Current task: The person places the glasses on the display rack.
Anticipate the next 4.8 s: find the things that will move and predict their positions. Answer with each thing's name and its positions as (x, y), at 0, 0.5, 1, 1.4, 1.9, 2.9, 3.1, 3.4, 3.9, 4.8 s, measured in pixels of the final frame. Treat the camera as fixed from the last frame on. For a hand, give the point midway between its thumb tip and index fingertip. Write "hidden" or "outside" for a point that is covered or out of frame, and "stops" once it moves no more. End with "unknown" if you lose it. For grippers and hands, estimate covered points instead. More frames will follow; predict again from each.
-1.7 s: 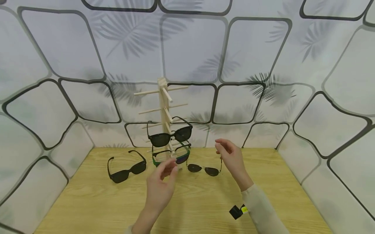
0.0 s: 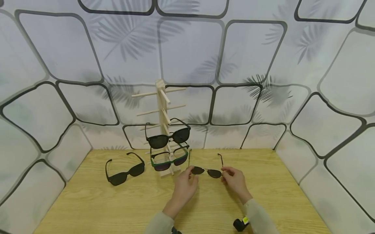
metal-frame aviator sunglasses: (206, 172) (209, 172) (210, 172) (213, 170) (221, 162) (229, 150) (227, 147) (223, 143) (215, 138) (191, 132)
left hand: (196, 171) (196, 168) (197, 167) (199, 166) (204, 159) (206, 146) (204, 144) (200, 141) (191, 137) (164, 135)
right hand: (222, 171) (226, 172) (225, 170) (229, 166) (238, 156) (250, 144) (248, 141) (245, 137) (238, 130) (213, 122)

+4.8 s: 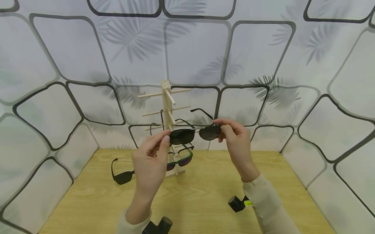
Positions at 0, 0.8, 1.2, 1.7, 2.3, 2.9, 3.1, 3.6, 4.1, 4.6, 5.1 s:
metal-frame aviator sunglasses: (196, 133) (182, 125) (179, 123) (176, 121) stops
left hand: (169, 135) (155, 126) (153, 123) (152, 121) (151, 122) (151, 123) (150, 124) (149, 123) (138, 134) (124, 151) (114, 162)
right hand: (219, 123) (204, 117) (202, 114) (197, 113) (195, 113) (194, 114) (194, 114) (196, 114) (200, 123) (185, 146) (153, 170)

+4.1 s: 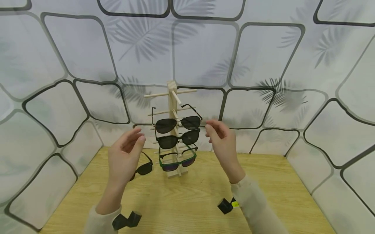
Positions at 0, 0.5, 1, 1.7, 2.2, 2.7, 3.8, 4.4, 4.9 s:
black thick-frame square sunglasses: (139, 171) (139, 171) (139, 171) (139, 171) (134, 170) (138, 170) (136, 173) (132, 177) (124, 178)
left hand: (144, 133) (129, 150) (119, 160) (111, 171) (115, 171) (117, 170) (115, 173) (113, 175) (105, 173)
right hand: (205, 124) (190, 146) (157, 170) (139, 174) (143, 165) (148, 165) (146, 166) (142, 170) (139, 165)

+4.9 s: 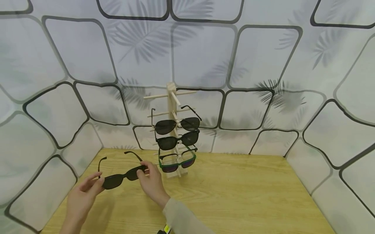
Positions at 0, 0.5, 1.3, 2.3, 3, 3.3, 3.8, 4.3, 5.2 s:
black thick-frame square sunglasses: (124, 177) (120, 173) (114, 164) (114, 143) (127, 122) (138, 113) (156, 103) (174, 98) (180, 99)
left hand: (105, 174) (99, 169) (87, 159) (81, 141) (93, 119) (106, 108) (125, 96) (144, 89) (154, 91)
right hand: (139, 166) (136, 162) (132, 151) (135, 130) (149, 111) (161, 102) (179, 92) (195, 88) (199, 91)

